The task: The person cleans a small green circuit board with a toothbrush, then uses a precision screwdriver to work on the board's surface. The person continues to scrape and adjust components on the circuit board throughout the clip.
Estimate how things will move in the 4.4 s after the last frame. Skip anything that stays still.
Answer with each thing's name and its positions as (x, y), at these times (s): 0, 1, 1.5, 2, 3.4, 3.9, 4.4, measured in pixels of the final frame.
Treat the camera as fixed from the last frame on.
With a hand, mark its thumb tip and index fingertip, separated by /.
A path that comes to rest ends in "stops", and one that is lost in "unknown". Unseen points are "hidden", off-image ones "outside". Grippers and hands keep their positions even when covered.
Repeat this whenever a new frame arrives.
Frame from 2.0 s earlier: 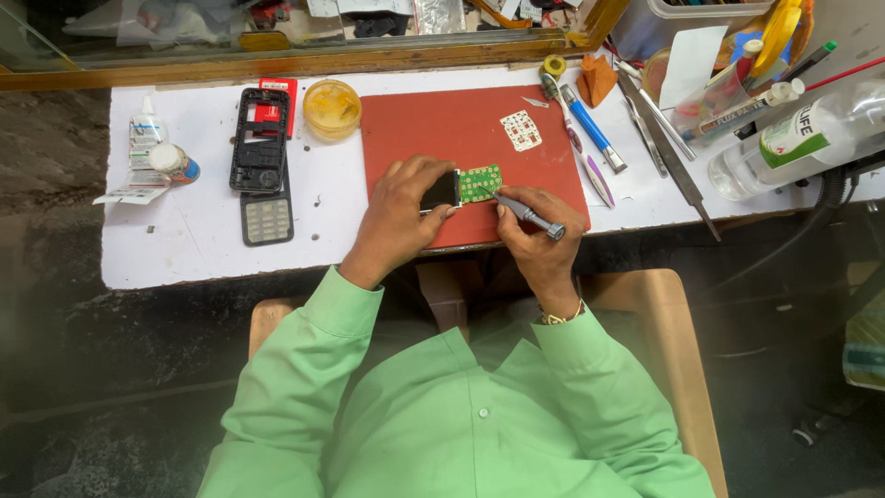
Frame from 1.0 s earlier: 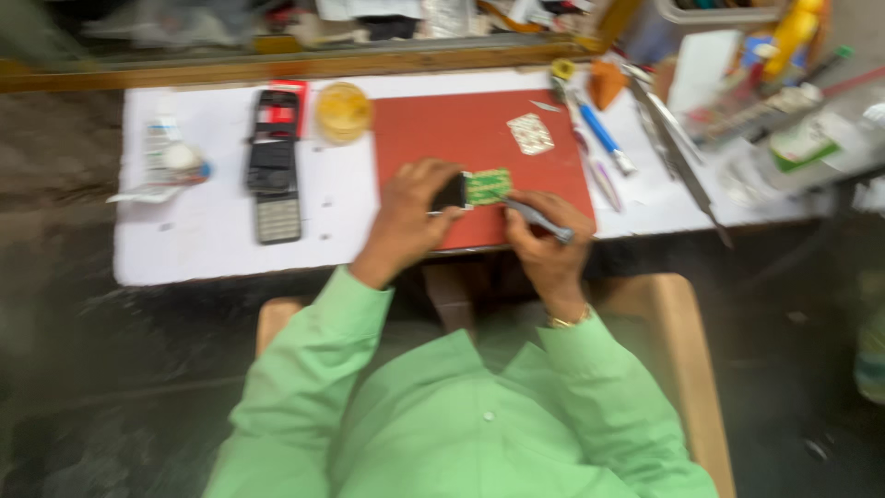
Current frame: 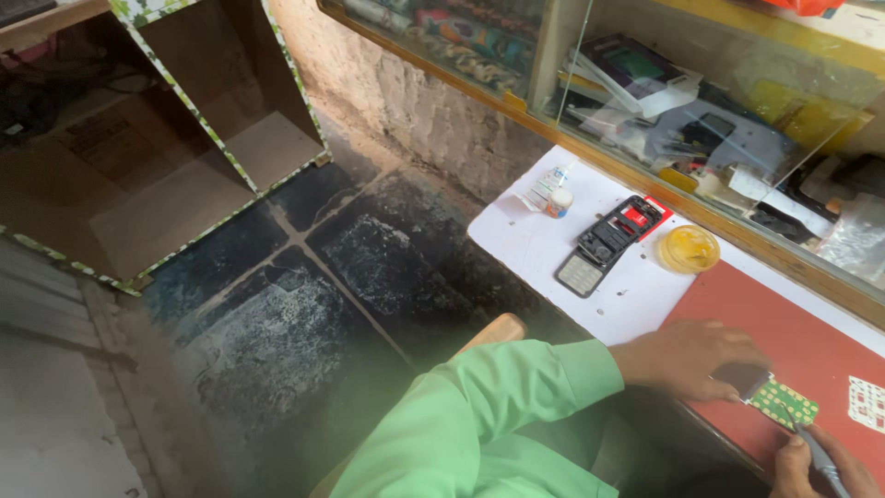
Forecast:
grey precision screwdriver: (821, 459) (808, 478) (806, 475) (808, 474) (807, 477) (822, 484) (819, 483)
left hand: (752, 409)/(803, 364) (722, 401)/(759, 365) stops
right hand: (798, 428)/(801, 419) (786, 446)/(802, 435) (784, 443)/(803, 431) (784, 444)/(805, 431) (784, 443)/(803, 430) (795, 450)/(813, 438) (793, 450)/(812, 437)

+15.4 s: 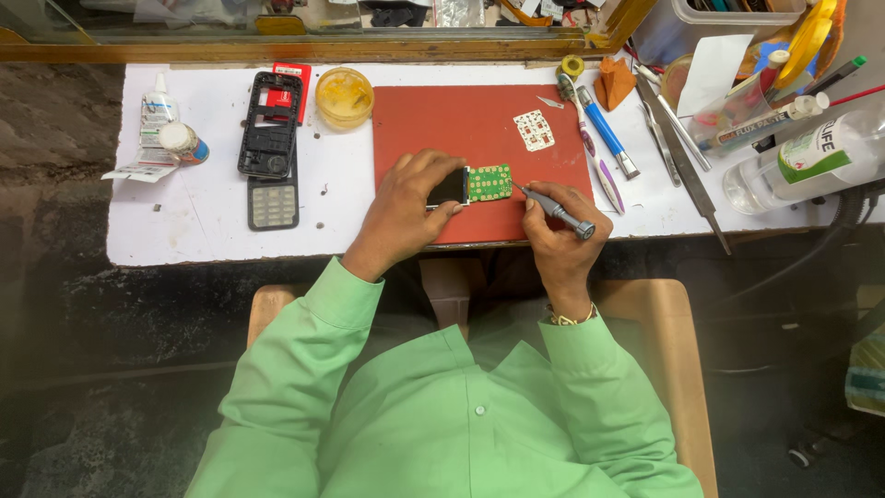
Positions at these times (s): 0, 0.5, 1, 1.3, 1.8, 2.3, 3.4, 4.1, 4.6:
grey precision screwdriver: (556, 210) (546, 220) (526, 228) (522, 227) (523, 227) (524, 227) (524, 227) (522, 227) (533, 226)
right hand: (533, 201)/(536, 184) (523, 209)/(523, 191) (502, 218)/(504, 201) (502, 218)/(501, 202) (501, 219)/(503, 201) (502, 217)/(502, 201) (502, 218)/(502, 202) (500, 218)/(502, 200) (509, 217)/(508, 200)

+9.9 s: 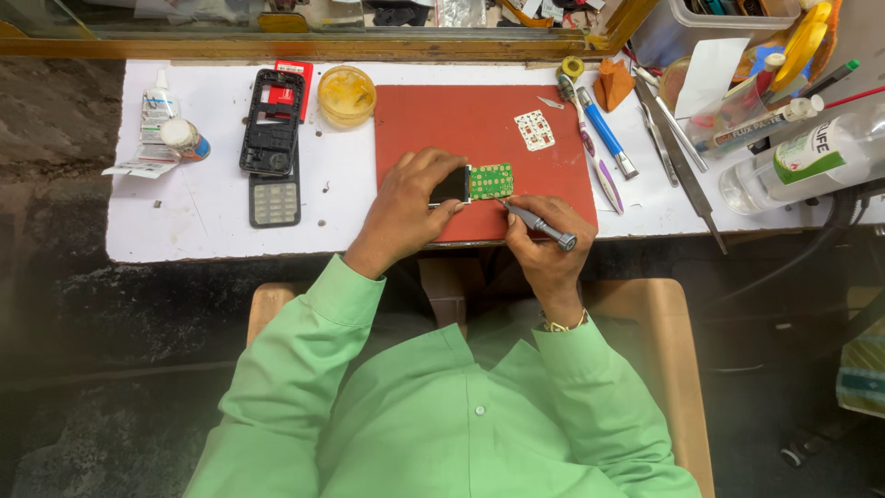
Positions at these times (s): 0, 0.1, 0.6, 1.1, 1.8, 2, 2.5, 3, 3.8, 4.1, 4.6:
grey precision screwdriver: (538, 223) (538, 223) (539, 224) (542, 223) (537, 222) (553, 221) (547, 222) (548, 223) (548, 223) (548, 222) (578, 316)
right hand: (516, 213)/(515, 196) (514, 214)/(514, 197) (516, 216)/(515, 199) (519, 214)/(518, 198) (516, 214)/(515, 198) (526, 211)/(525, 195) (524, 213)/(524, 198) (524, 215)/(524, 198) (524, 214)/(524, 197) (523, 214)/(523, 197) (581, 340)/(560, 338)

